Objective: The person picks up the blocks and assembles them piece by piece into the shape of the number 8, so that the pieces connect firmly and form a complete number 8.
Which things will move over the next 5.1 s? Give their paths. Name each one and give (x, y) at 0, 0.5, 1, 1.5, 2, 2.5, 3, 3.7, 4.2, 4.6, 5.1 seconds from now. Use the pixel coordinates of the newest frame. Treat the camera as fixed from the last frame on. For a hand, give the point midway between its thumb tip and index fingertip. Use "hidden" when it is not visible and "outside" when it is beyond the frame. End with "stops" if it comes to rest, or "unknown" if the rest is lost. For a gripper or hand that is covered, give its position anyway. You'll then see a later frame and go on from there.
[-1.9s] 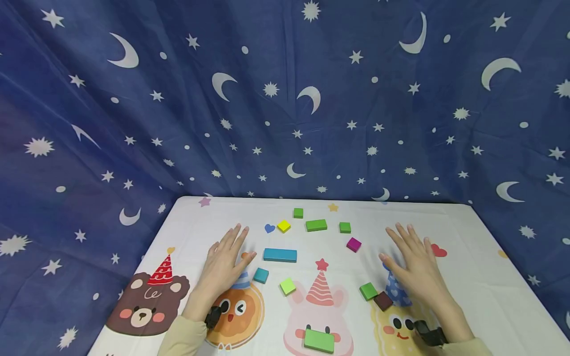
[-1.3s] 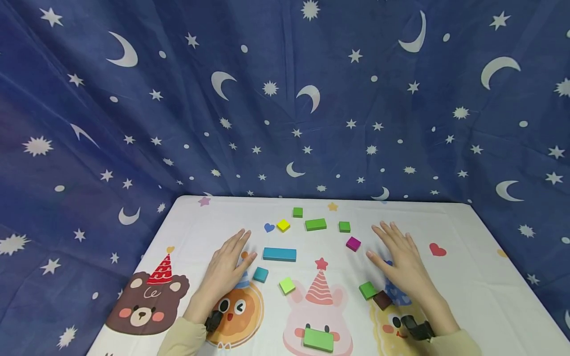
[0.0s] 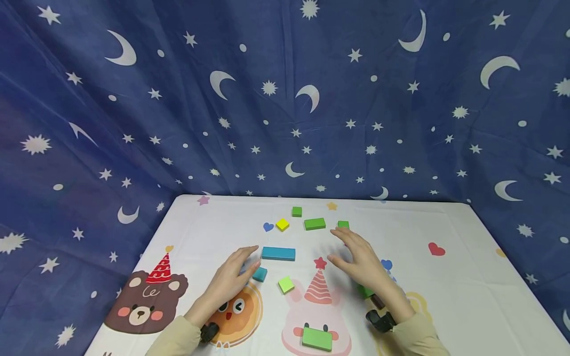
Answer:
left hand: (258, 255) (259, 258) (259, 262) (259, 266) (259, 268) (259, 271) (259, 271) (259, 272) (260, 271) (261, 269) (265, 266)
right hand: (329, 244) (316, 247) (307, 247) (298, 248) (294, 250) (291, 253) (289, 254) (289, 255) (289, 255) (290, 254) (297, 254)

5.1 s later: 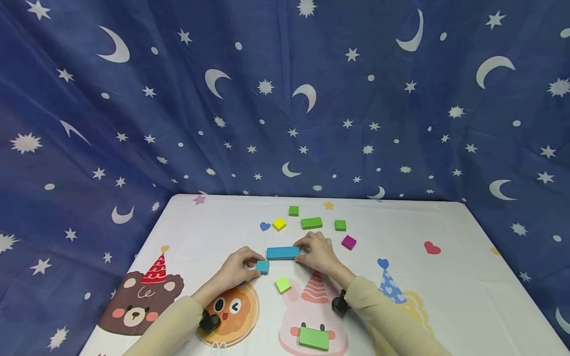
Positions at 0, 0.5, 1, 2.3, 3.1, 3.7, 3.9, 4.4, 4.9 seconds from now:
long blue block: (282, 252) (293, 255) (303, 256) (312, 254) stops
small blue square block: (262, 266) (269, 265) (275, 263) (288, 262) stops
left hand: (262, 266) (268, 264) (275, 263) (288, 262) stops
right hand: (293, 253) (303, 255) (314, 256) (323, 256) stops

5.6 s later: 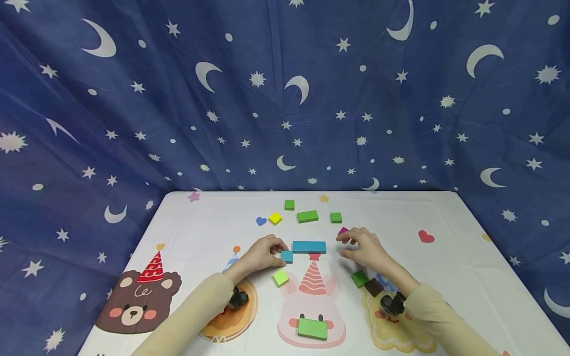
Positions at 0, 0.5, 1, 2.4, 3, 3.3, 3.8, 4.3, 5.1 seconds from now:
green square block: (360, 278) (360, 278) (360, 278) (359, 278) (359, 278) (359, 278) (358, 278) (356, 276) (346, 270)
right hand: (338, 247) (353, 258) (359, 270) (355, 279) (355, 280) (355, 279) (355, 279) (353, 278) (342, 271)

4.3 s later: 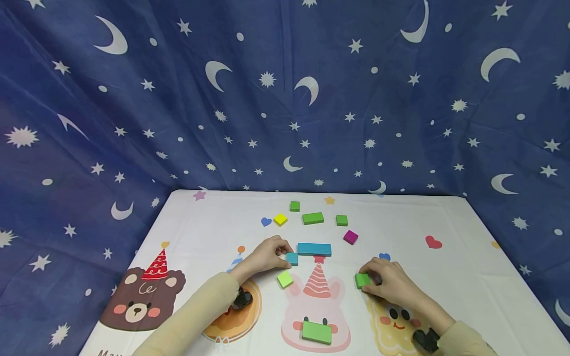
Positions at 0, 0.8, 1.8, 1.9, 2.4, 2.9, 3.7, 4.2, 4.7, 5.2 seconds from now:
green square block: (362, 280) (352, 273) (339, 264) stops
right hand: (359, 282) (348, 275) (336, 266) stops

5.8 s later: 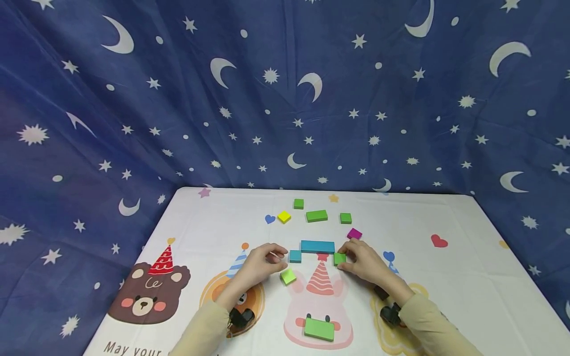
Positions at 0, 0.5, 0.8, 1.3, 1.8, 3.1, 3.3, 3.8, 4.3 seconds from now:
lime square block: (288, 276) (288, 276) (288, 276) (288, 276) (288, 275) (297, 271) stops
left hand: (286, 260) (287, 271) (288, 273) (289, 277) (288, 278) (295, 274) stops

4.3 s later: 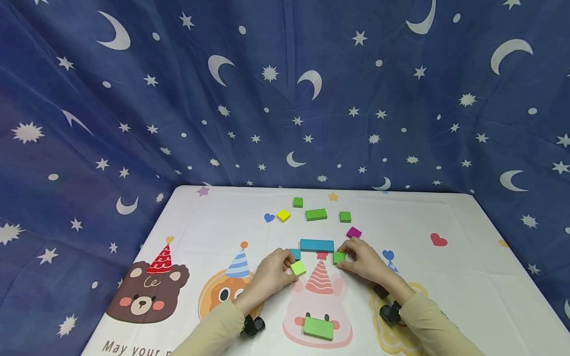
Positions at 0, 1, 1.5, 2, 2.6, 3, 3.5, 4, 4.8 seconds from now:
right hand: (337, 259) (337, 259) (337, 258) (347, 260) (363, 270) (370, 280) (377, 287) stops

